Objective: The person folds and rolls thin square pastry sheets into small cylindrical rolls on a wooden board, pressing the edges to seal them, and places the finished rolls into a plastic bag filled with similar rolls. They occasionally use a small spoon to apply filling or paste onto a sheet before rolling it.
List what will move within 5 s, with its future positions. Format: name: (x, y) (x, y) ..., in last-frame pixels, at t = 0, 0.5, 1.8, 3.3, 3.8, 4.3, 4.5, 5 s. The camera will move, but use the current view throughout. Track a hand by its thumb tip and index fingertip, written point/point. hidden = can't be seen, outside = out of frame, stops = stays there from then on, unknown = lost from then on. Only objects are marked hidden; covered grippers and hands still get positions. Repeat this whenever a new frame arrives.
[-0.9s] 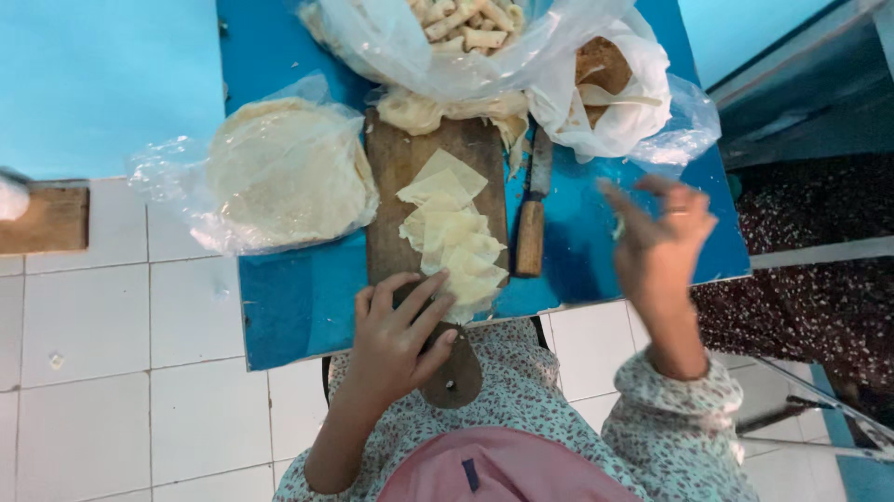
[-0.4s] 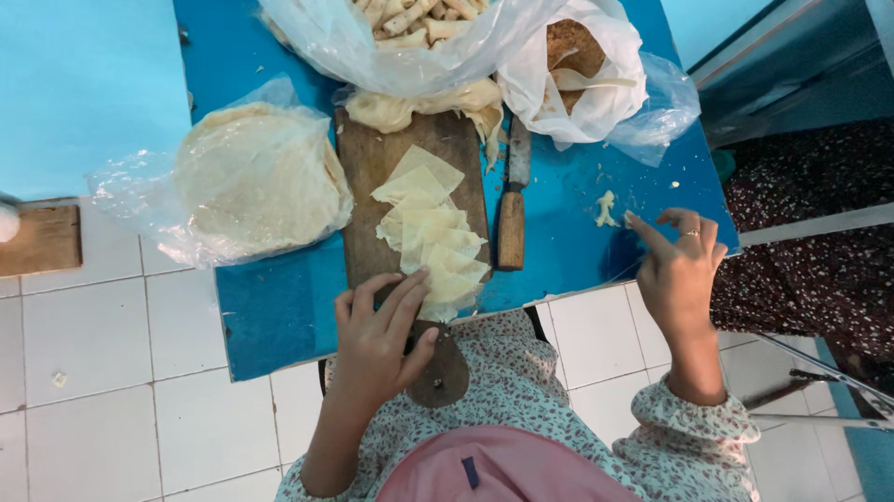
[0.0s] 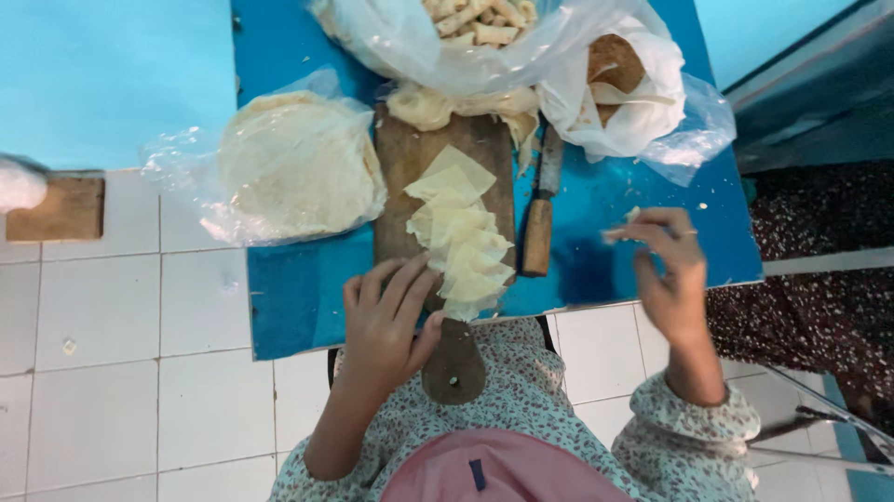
left hand: (440, 312)/(432, 270) (455, 297)/(443, 244) (450, 295)/(442, 246) (448, 294)/(440, 246) stops
right hand: (644, 258)/(614, 235) (487, 235)/(442, 213) (502, 216)/(460, 186) (504, 184)/(475, 153) (518, 177)/(486, 147) (494, 180)/(457, 138) (502, 184)/(487, 153) (516, 177)/(485, 155)

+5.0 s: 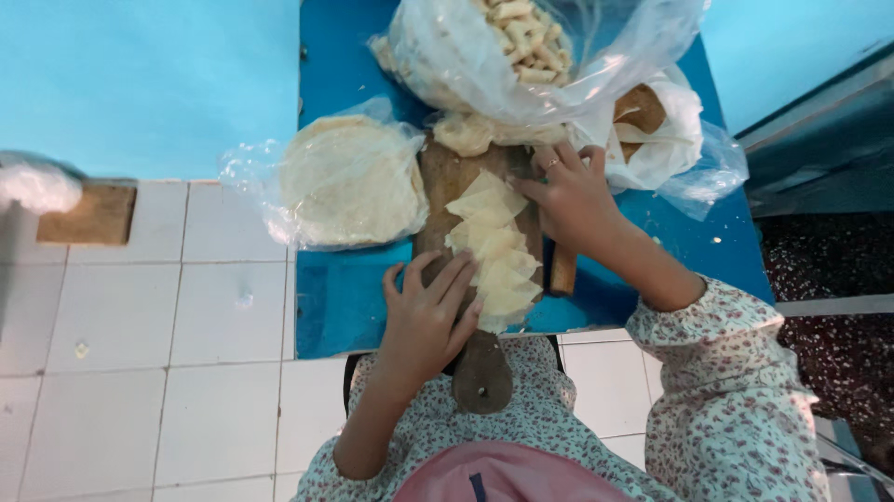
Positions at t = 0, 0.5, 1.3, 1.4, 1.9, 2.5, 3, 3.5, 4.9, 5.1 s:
small white plastic spoon: (643, 135) (643, 135) (643, 135) (642, 136) (660, 134) (521, 299) (504, 330) (659, 147) (618, 143) (618, 143)
thin pastry sheet: (499, 311) (499, 311) (499, 311) (499, 311) (499, 311) (480, 316) (479, 315) (486, 317) (481, 317) (479, 314)
left hand: (477, 304)/(470, 262) (469, 307)/(464, 265) (470, 319)/(459, 298) (476, 324)/(459, 301) (472, 316)/(464, 312) (459, 331)/(440, 298) (456, 329)/(434, 300) (476, 342)/(473, 322) (464, 354)/(474, 328) (467, 350)/(472, 325)
right hand: (542, 205)/(515, 183) (657, 138)/(687, 116) (654, 129)/(674, 100) (659, 129)/(679, 102) (701, 132)/(736, 110) (564, 281)/(579, 251) (548, 350)/(569, 353) (687, 184)/(763, 170) (491, 336)/(521, 323) (480, 337)/(507, 326)

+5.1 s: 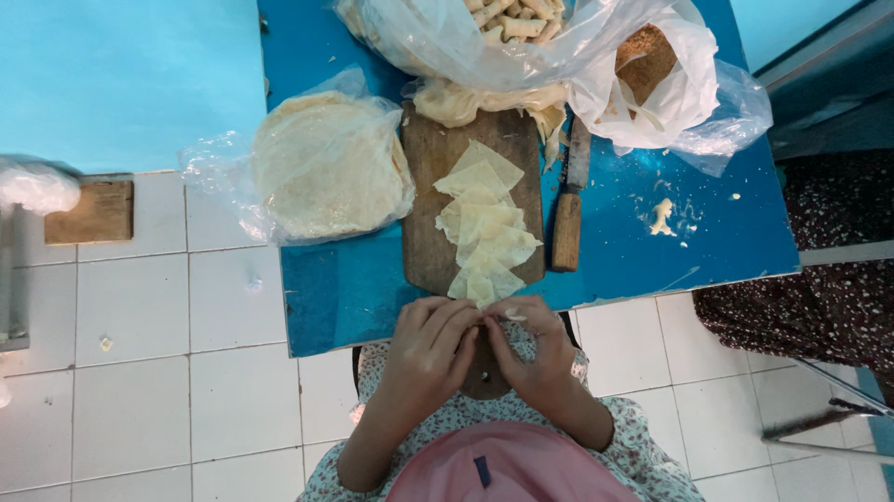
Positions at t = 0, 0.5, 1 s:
right hand: (485, 319)/(512, 307) (502, 324)/(506, 305) (492, 316)/(513, 280)

